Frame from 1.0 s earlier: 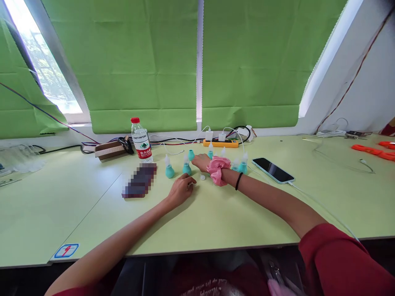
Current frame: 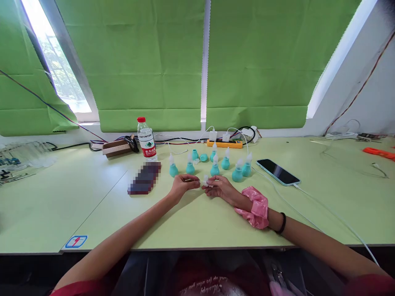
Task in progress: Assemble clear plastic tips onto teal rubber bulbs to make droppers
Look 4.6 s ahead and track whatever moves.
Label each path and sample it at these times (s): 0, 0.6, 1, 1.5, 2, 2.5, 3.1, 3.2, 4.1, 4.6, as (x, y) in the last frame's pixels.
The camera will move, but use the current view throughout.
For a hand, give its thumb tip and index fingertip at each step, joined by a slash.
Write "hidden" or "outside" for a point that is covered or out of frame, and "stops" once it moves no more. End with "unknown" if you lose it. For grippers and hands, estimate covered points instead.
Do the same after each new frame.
teal rubber bulb: (204, 158) (204, 158) (204, 158) (204, 158) (204, 158) (204, 158) (204, 158) (204, 158) (204, 158) (207, 168)
left hand: (199, 183)/(198, 180) (201, 183)/(201, 183) (202, 185)/(203, 186) (202, 189)/(205, 189) (202, 194)/(207, 194) (202, 184)/(201, 179) (201, 187)/(204, 182) (200, 188)/(206, 183) (204, 187)/(205, 188) (199, 182)/(199, 180)

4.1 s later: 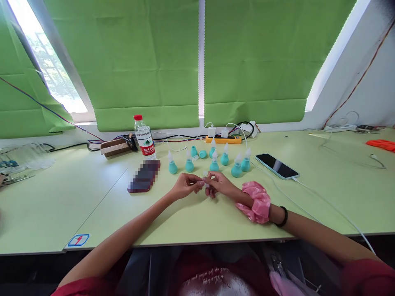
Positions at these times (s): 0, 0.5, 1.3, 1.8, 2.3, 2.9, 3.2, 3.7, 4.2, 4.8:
clear plastic dropper tip: (206, 183) (201, 176) (199, 179) (201, 179) (202, 183) (206, 183) (208, 172) (210, 178) (210, 180) (210, 182)
teal rubber bulb: (203, 154) (206, 164) (211, 181) (215, 183) (215, 187) (218, 184) (221, 175) (221, 181) (222, 180) (222, 185)
left hand: (204, 183)/(205, 185) (199, 179)/(199, 177) (198, 180)/(201, 178) (198, 180)/(202, 180) (204, 183)/(207, 187) (208, 186)/(210, 187) (202, 167)/(210, 170) (204, 180)/(207, 176) (204, 179)/(206, 183) (204, 179)/(208, 180)

